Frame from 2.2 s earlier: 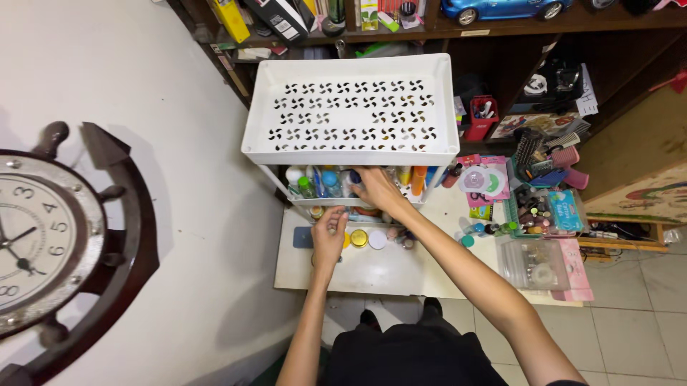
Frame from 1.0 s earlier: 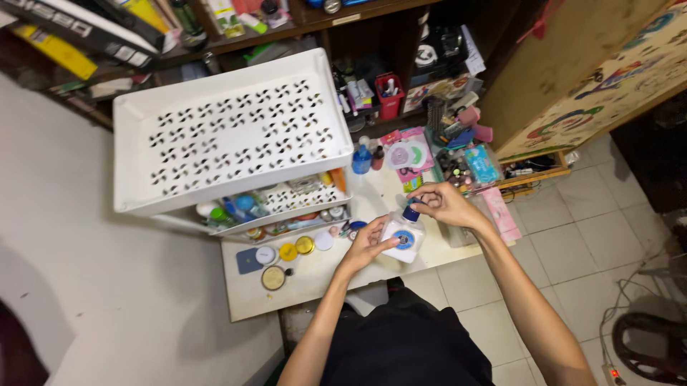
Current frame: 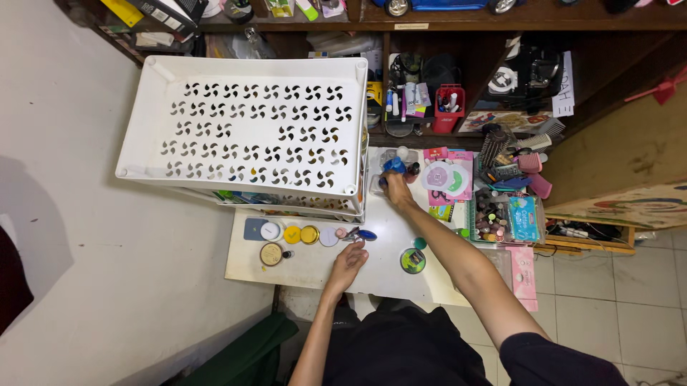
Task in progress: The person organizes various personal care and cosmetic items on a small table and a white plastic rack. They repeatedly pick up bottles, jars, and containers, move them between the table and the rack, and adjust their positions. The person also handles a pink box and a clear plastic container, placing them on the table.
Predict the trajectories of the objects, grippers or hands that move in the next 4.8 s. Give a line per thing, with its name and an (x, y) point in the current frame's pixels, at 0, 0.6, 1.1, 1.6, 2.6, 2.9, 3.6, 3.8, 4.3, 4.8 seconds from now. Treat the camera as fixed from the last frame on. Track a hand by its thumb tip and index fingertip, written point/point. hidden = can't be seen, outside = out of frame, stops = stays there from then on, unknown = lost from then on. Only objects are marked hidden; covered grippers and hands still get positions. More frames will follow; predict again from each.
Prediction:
clear glass perfume bottle: hidden hidden hidden (323, 198) (425, 241) (429, 187) (411, 175) (424, 179) stops
left hand: (366, 254)/(364, 244) (325, 232)/(323, 219) (287, 233)/(288, 221) (288, 240)/(287, 222) (417, 281)/(403, 247) (406, 274)/(398, 257) (356, 280)/(352, 268) (339, 272)/(336, 259) (293, 270)/(294, 254) (280, 287)/(282, 270)
right hand: (385, 183)/(381, 176) (350, 246)/(355, 241) (317, 183)/(315, 174) (300, 221)/(292, 202) (432, 256)/(440, 238) (432, 192)/(435, 183) (415, 180)/(417, 168) (406, 211)/(409, 200) (319, 219)/(316, 193) (318, 192)/(324, 179)

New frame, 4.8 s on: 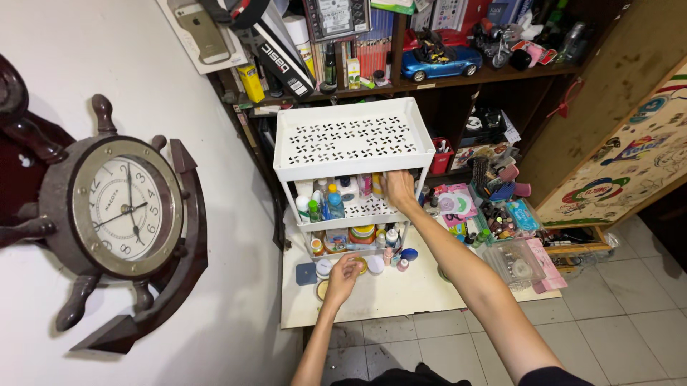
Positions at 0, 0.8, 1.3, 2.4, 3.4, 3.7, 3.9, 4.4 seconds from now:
white and yellow powder bottle: (380, 186) (441, 231) (470, 209) (431, 212) stops
stack of flat packets with pink scissors pack: (456, 209) (456, 209) (456, 209) (456, 209) (448, 199) (445, 197) stops
left hand: (361, 265)/(359, 255) (435, 256)/(420, 220) (445, 265)/(433, 248) (448, 238)/(441, 229) (458, 222)/(442, 210) (463, 224)/(444, 211) (462, 223)/(444, 212) (466, 216)/(448, 210)
right hand: (382, 179)/(385, 170) (459, 209)/(461, 192) (474, 206)/(475, 187) (456, 206)/(454, 188) (452, 206)/(465, 199) (442, 204)/(460, 197) (443, 203)/(460, 194) (443, 208)/(464, 202)

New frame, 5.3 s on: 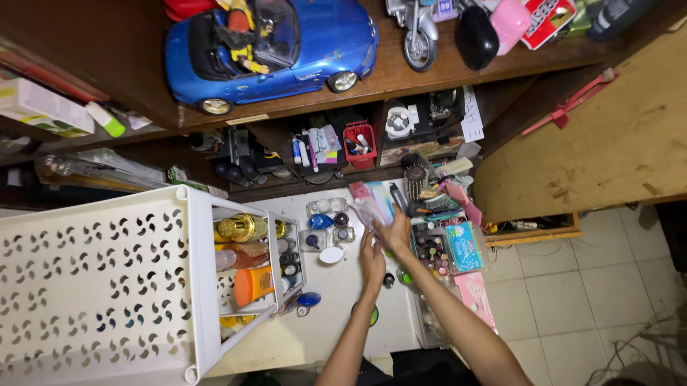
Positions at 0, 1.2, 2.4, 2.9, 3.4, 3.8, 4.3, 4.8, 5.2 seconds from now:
stack of flat packets with pink scissors pack: (372, 205) (468, 303) (451, 246) (440, 250) (440, 255) (440, 275) (429, 319) (420, 342) (418, 340)
round purple and green sachets: (366, 212) (476, 293) (470, 243) (470, 241) (471, 250) (478, 268) (476, 310) (458, 324) (480, 294)
left hand: (377, 245)/(374, 230) (470, 294)/(464, 274) (415, 255)/(410, 241) (414, 259)/(410, 244) (440, 258)/(426, 247) (437, 279)/(423, 261) (427, 322)/(416, 306) (416, 350)/(406, 338) (408, 356)/(392, 343)
right hand: (374, 222)/(392, 205) (477, 302)/(479, 288) (459, 253)/(509, 231) (460, 247)/(502, 233) (460, 254)/(488, 244) (476, 273)/(492, 268) (476, 318)/(489, 301) (463, 331)/(473, 322) (490, 299)/(494, 290)

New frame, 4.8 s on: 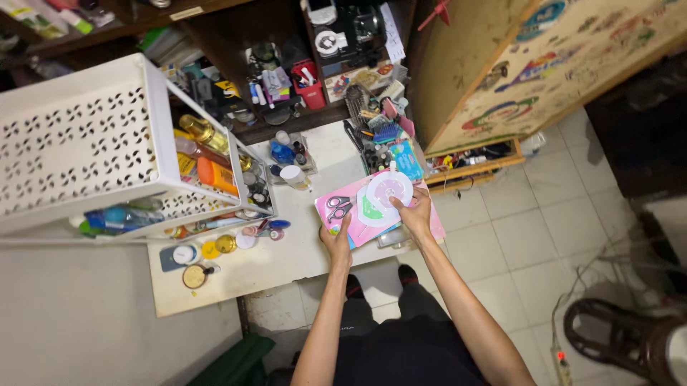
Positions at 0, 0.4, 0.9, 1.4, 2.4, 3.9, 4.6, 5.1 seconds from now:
stack of flat packets with pink scissors pack: (355, 216) (354, 214) (325, 243) (378, 214) (445, 225) (440, 220) (438, 230) (422, 216)
round purple and green sachets: (386, 196) (406, 172) (391, 166) (399, 164) stops
narrow pink flat package: (436, 225) (436, 225) (436, 225) (436, 225) (460, 211) (446, 206) (434, 213) (419, 203)
left hand: (349, 216)/(341, 211) (344, 224)/(331, 219) (315, 261)/(303, 257) (366, 229)/(350, 224) (440, 254)/(436, 250) (428, 252)/(417, 250) (402, 260)/(402, 257) (379, 264)/(369, 263)
right hand: (391, 200)/(399, 193) (414, 174)/(417, 167) (396, 166)/(408, 159) (433, 184)/(431, 179) (455, 216)/(452, 203) (440, 209)/(446, 194) (433, 224)/(443, 201) (429, 219)/(442, 198)

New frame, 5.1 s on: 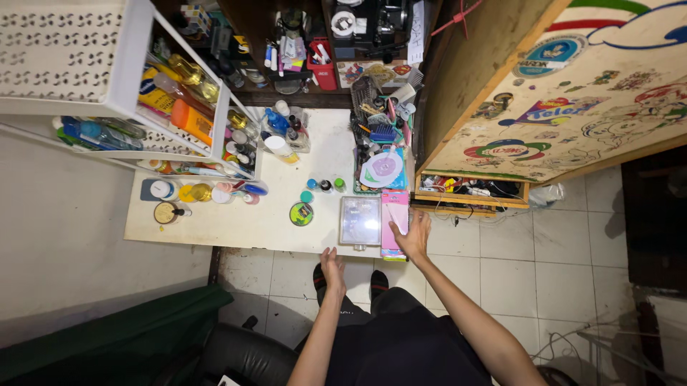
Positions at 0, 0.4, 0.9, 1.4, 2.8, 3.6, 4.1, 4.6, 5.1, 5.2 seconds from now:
orange lotion tube: (192, 121) (192, 121) (192, 121) (192, 121) (192, 121) (265, 124) (301, 133) (308, 119) (307, 101) (302, 100)
left hand: (334, 251)/(328, 248) (326, 229)/(316, 215) (259, 214)/(261, 202) (204, 200)/(210, 192) (140, 163)/(146, 153) (181, 180)/(189, 171) (251, 184)/(254, 176) (246, 179)/(249, 172) (243, 181)/(245, 175) (241, 182)/(243, 175)
right hand: (390, 224)/(410, 209) (345, 224)/(353, 210) (261, 196)/(265, 186) (260, 153)/(266, 125) (191, 100)/(181, 84) (260, 113)/(271, 106) (295, 140)/(300, 126) (304, 117)/(313, 110) (299, 101)/(310, 92) (295, 100)/(310, 89)

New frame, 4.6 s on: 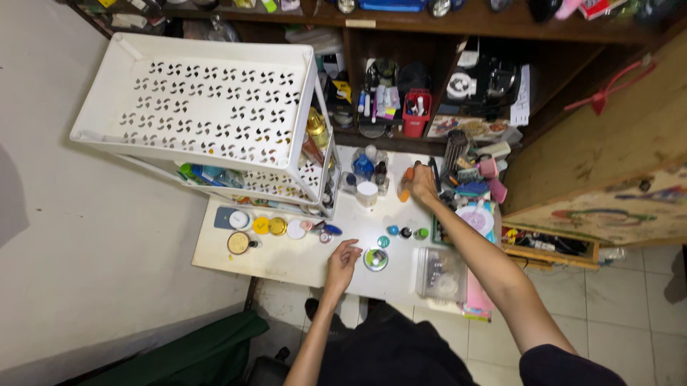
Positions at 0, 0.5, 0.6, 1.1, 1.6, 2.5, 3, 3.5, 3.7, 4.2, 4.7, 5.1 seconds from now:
orange lotion tube: (407, 183) (402, 163) (400, 162) (396, 169) stops
amber mist bottle with clear cap: (312, 149) (312, 149) (312, 149) (318, 147) (324, 145) (400, 183) (395, 185) (396, 189) stops
tall clear bottle with gold cap: (317, 128) (317, 128) (317, 128) (317, 128) (317, 128) (317, 128) (317, 128) (317, 128) (311, 148) (364, 155) (423, 189) (415, 170)
left hand: (357, 249)/(358, 241) (351, 249)/(350, 241) (347, 249)/(347, 241) (341, 255)/(341, 246) (342, 264)/(341, 253) (373, 255)/(373, 246) (359, 255)/(360, 245) (346, 259)/(345, 249) (333, 266)/(333, 256) (341, 265)/(340, 254) (396, 218)/(389, 200) (373, 243)/(372, 232)
right hand: (405, 181)/(413, 176) (395, 162)/(406, 153) (393, 162)/(408, 151) (305, 156)/(312, 128) (317, 153)/(324, 138) (398, 185)/(404, 180) (390, 199)/(406, 172) (316, 161)/(303, 128) (313, 161)/(306, 141) (362, 163)/(370, 139) (433, 189)/(434, 170) (416, 173)/(414, 158)

